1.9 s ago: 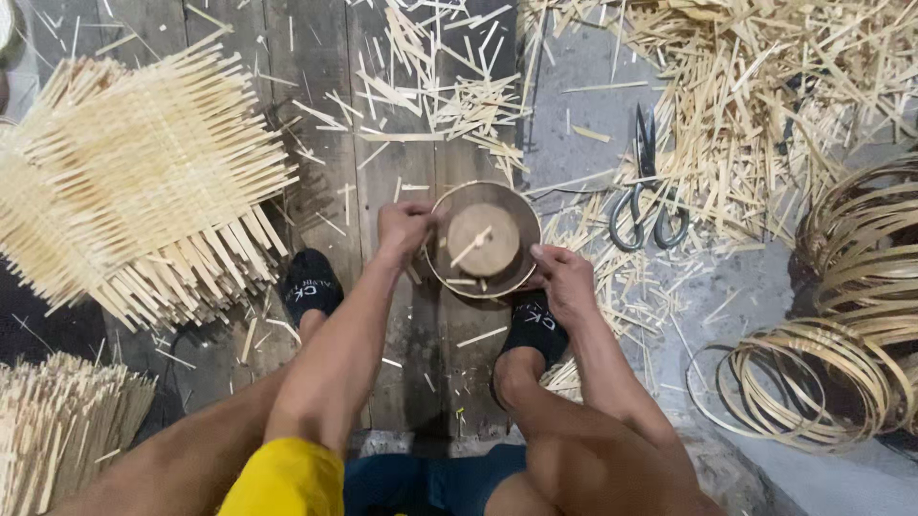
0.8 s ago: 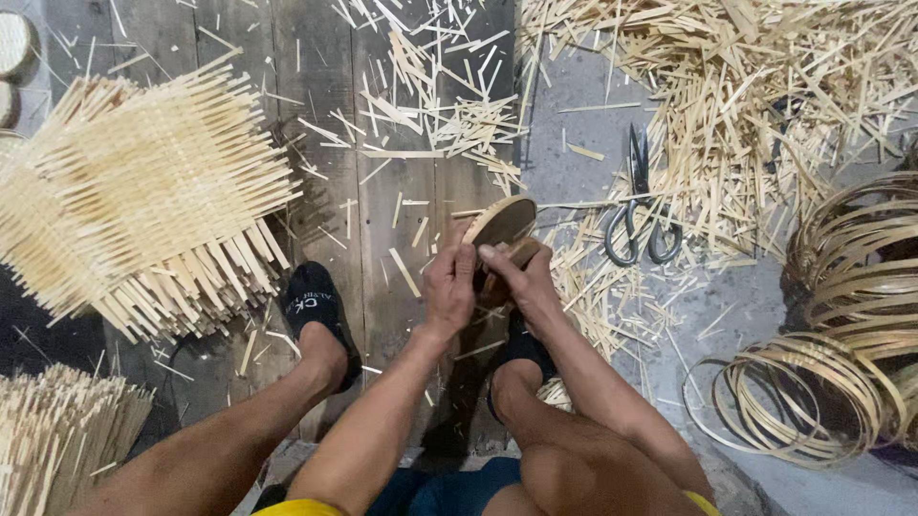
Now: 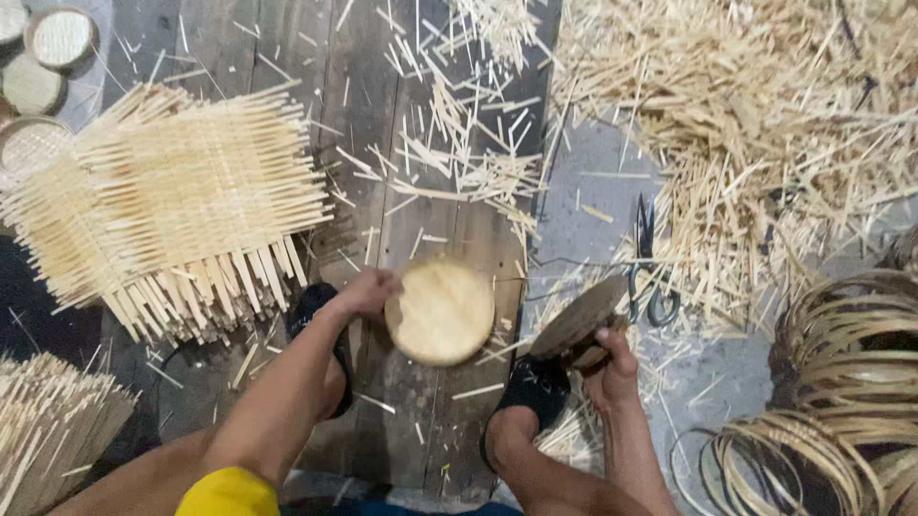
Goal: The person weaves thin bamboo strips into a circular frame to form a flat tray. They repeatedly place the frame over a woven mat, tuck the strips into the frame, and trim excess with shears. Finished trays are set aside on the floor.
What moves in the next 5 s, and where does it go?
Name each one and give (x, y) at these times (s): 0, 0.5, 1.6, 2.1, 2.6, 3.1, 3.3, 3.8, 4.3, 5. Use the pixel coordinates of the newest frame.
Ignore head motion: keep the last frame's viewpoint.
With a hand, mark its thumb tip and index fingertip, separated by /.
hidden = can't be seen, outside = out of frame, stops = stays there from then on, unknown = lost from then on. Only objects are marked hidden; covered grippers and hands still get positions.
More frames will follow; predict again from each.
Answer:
round wooden mold: (581, 320) (541, 312) (459, 271) (459, 271) hidden hidden hidden hidden hidden hidden
round woven bamboo tray: (440, 310) outside stops
square woven bamboo mat: (205, 189) (205, 189) (205, 156) (265, 165) (449, 272) (452, 270) (452, 270) (465, 274) (472, 272) (455, 262)
left hand: (402, 280)/(402, 278) (506, 288)/(502, 304) (258, 180)/(250, 171) (281, 162)/(277, 153) (486, 365)/(498, 310) (409, 256)/(394, 248) (407, 258)/(372, 235) (416, 267)/(390, 241) (442, 286)/(424, 234) (453, 324)/(472, 275)
right hand: (600, 333)/(585, 316) (575, 321)/(555, 296) (519, 290)/(508, 295) (528, 286)/(519, 288) (508, 287)/(516, 271) (513, 280)/(527, 258) (509, 280)/(524, 263) (518, 280)/(526, 268) (523, 273)/(529, 259) (668, 337)/(693, 336)

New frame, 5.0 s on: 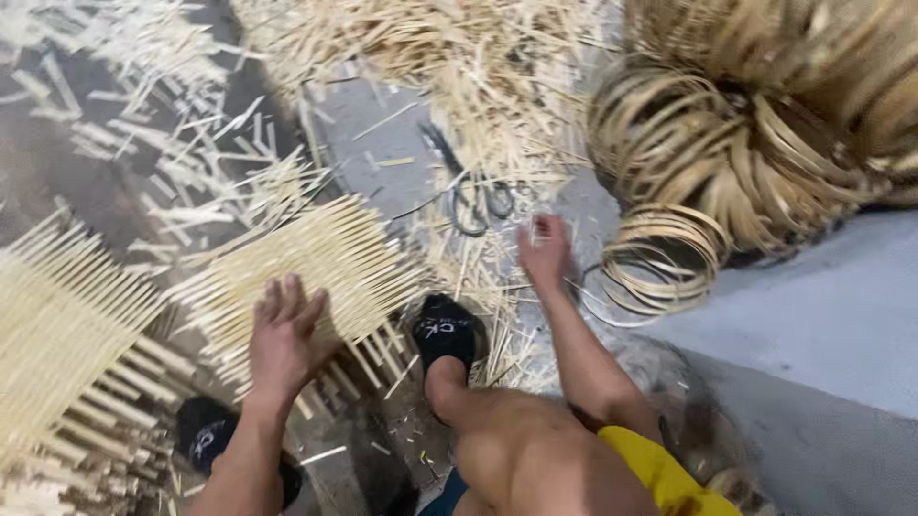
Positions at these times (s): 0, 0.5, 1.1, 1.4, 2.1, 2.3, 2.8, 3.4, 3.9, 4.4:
thin bamboo hoop: hidden hidden (559, 228) (601, 178) (330, 299) (350, 325) (338, 336) (325, 310) (310, 307) (255, 266)
small bunch of bamboo hoops: (660, 261) (667, 260) (548, 225) stops
left hand: (338, 341)/(322, 289) (338, 351)/(318, 292) (341, 341)/(325, 282) (347, 346)/(323, 284) (238, 287)/(256, 301) (280, 291)/(302, 309) (236, 270)/(233, 307) (204, 271)/(212, 311) (197, 263)/(220, 294) (174, 292)/(200, 320)
right hand: (514, 222)/(532, 208) (593, 227)/(626, 239) (553, 237)/(554, 232) (622, 198)/(607, 219) (324, 215)/(315, 184) (302, 256)/(342, 271) (325, 237)/(389, 252) (355, 210)/(379, 250) (349, 215)/(379, 248) (350, 242)/(343, 273)

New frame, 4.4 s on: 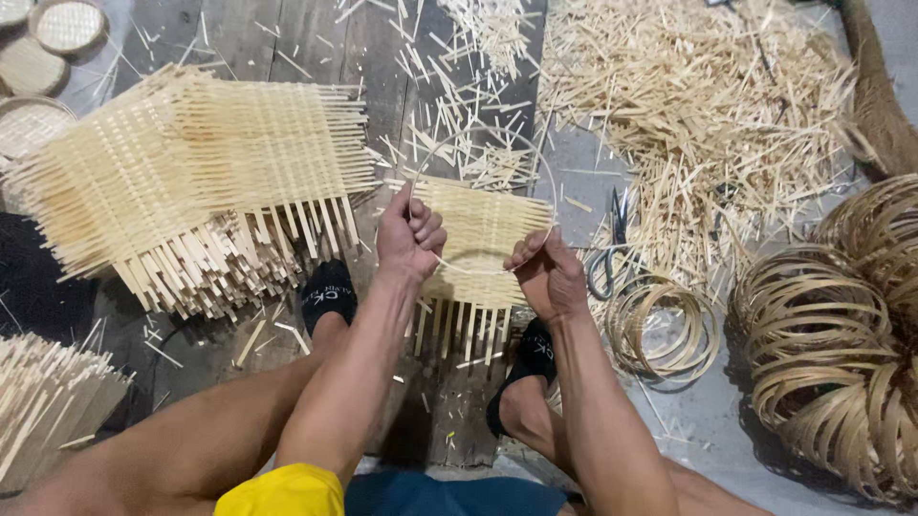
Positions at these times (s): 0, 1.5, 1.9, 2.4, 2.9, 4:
thin bamboo hoop: (480, 201) (468, 249) (469, 250) (472, 251) (480, 240) (475, 258)
left hand: (408, 181)/(411, 210) (423, 237)/(417, 231) (423, 238)/(416, 229) (427, 218)/(426, 219) (483, 199)/(483, 201) (485, 194)/(480, 204)
right hand: (560, 229)/(537, 247) (518, 249)/(523, 246) (516, 248)/(522, 247) (508, 245)/(522, 240) (438, 311)/(447, 262) (497, 207)/(500, 220)

